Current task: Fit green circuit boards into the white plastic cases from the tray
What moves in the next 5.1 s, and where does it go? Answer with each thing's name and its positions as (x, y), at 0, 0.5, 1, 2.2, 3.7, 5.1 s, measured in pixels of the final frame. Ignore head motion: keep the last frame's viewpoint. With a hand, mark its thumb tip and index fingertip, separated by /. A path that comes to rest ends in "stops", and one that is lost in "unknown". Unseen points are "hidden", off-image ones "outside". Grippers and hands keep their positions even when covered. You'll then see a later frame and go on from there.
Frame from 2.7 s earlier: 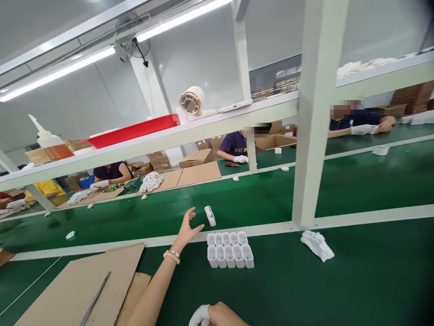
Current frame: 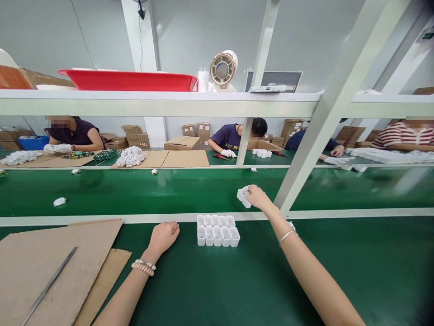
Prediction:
pair of white plastic cases: (243, 197) (262, 201) stops
right hand: (240, 193)/(242, 191) (230, 227)/(223, 219) (245, 252)/(241, 244) (311, 242)/(303, 240) (309, 240)/(304, 239) (301, 237)/(298, 235)

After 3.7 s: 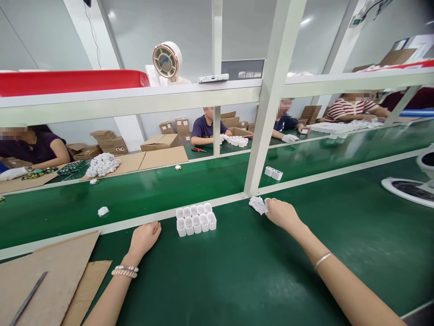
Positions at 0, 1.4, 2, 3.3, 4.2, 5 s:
white plastic case: (182, 227) (182, 227) (182, 227) (182, 227) (181, 229) (161, 203)
green circuit board with white insert: (103, 211) (103, 211) (103, 211) (103, 211) (103, 211) (189, 180)
left hand: (159, 224)/(153, 236) (159, 224)/(154, 235) (159, 224)/(154, 235) (159, 224)/(152, 234) (176, 237)/(179, 233) (161, 211)/(156, 192)
right hand: (272, 209)/(269, 209) (267, 208)/(265, 208) (268, 208)/(265, 207) (264, 207)/(265, 209) (252, 204)/(259, 207) (185, 184)/(184, 180)

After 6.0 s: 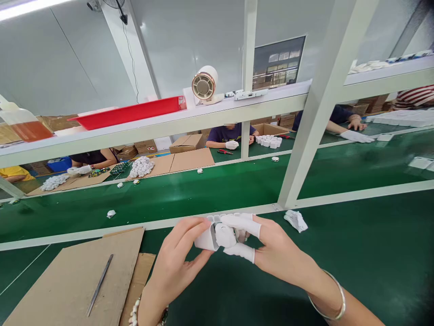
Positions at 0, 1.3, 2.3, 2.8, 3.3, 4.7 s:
white plastic case: (206, 235) (210, 233) (249, 198) (334, 181) stops
left hand: (207, 243)/(212, 225) (218, 246)/(214, 226) (211, 230)/(206, 213) (212, 231)/(209, 216) stops
right hand: (229, 246)/(217, 220) (220, 233)/(209, 206) (243, 199)/(249, 194) (236, 211)/(237, 207) unknown

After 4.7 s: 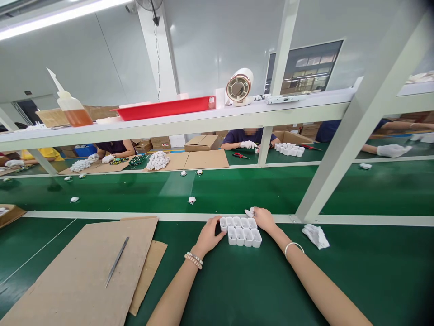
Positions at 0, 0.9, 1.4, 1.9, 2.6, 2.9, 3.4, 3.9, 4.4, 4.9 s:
white plastic case: (224, 224) (223, 224) (209, 207) (217, 221) (218, 224) (219, 224) (225, 224) (230, 224) (228, 225) (233, 227)
green circuit board with white insert: (192, 199) (204, 198) (229, 203) (239, 218) (237, 222) (235, 223) (241, 219) (246, 220) (241, 221) (244, 225)
left hand: (224, 232)/(224, 218) (225, 234)/(223, 221) (209, 214)/(208, 200) (213, 227)/(221, 211) (218, 230)/(225, 214) (220, 233)/(225, 216) (224, 230)/(227, 214) (230, 234)/(234, 215) (232, 236)/(230, 215) (236, 239)/(233, 217)
right hand: (249, 216)/(251, 213) (202, 200)/(201, 196) (227, 213)/(225, 196) (237, 235)/(231, 208) (236, 238)/(230, 208) (234, 240)/(229, 207) (236, 229)/(237, 202) (242, 228)/(238, 205) (252, 217)/(232, 198) (246, 222)/(228, 197)

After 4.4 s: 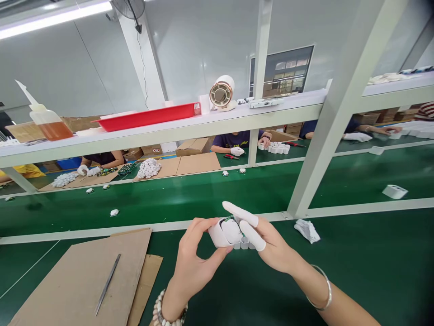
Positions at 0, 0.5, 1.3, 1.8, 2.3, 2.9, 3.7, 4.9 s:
white plastic case: (220, 234) (226, 235) (230, 236) (230, 236) (231, 237) (226, 235) (231, 237) (238, 243)
green circuit board with white insert: (231, 231) (232, 235) (230, 236) (231, 235) (233, 237) (230, 237) (232, 237) (238, 243)
left hand: (226, 244)/(221, 223) (230, 247)/(225, 225) (229, 244)/(225, 224) (228, 246)/(229, 226) (229, 246)/(230, 225) (217, 238)/(227, 229) (225, 244)/(229, 228) (235, 253)/(235, 228)
right hand: (243, 223)/(223, 204) (237, 229)/(219, 204) (234, 232)/(218, 206) (232, 241)/(218, 210) (236, 237)/(217, 209) (230, 244)/(214, 215) (235, 241)/(218, 205) (239, 243)/(216, 211)

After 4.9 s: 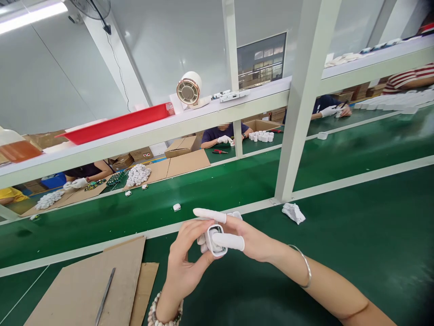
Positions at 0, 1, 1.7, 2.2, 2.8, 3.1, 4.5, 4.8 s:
white plastic case: (216, 240) (206, 247) (205, 247) (208, 252) (207, 249) (207, 247) (267, 190) (267, 190)
white plastic case: hidden hidden hidden hidden hidden hidden (219, 243) (209, 229)
green circuit board with white insert: (216, 240) (210, 244) (209, 244) (214, 250) (212, 247) (212, 245) hidden hidden
green circuit board with white insert: (177, 206) (177, 206) (177, 206) (177, 206) (177, 206) (177, 206) (241, 196) (244, 197)
left hand: (217, 250)/(213, 226) (196, 226)/(204, 248) (194, 226)/(201, 248) (200, 229)/(204, 252) (200, 225)/(203, 246) (200, 224)/(204, 246) (217, 243)/(217, 244) (210, 230)/(206, 231)
right hand: (214, 240)/(193, 212) (211, 243)/(204, 240) (210, 246)/(206, 245) (215, 244)/(214, 249) (210, 247)/(212, 243) (213, 242)/(213, 242) (239, 198)/(240, 192) (242, 197)/(242, 194)

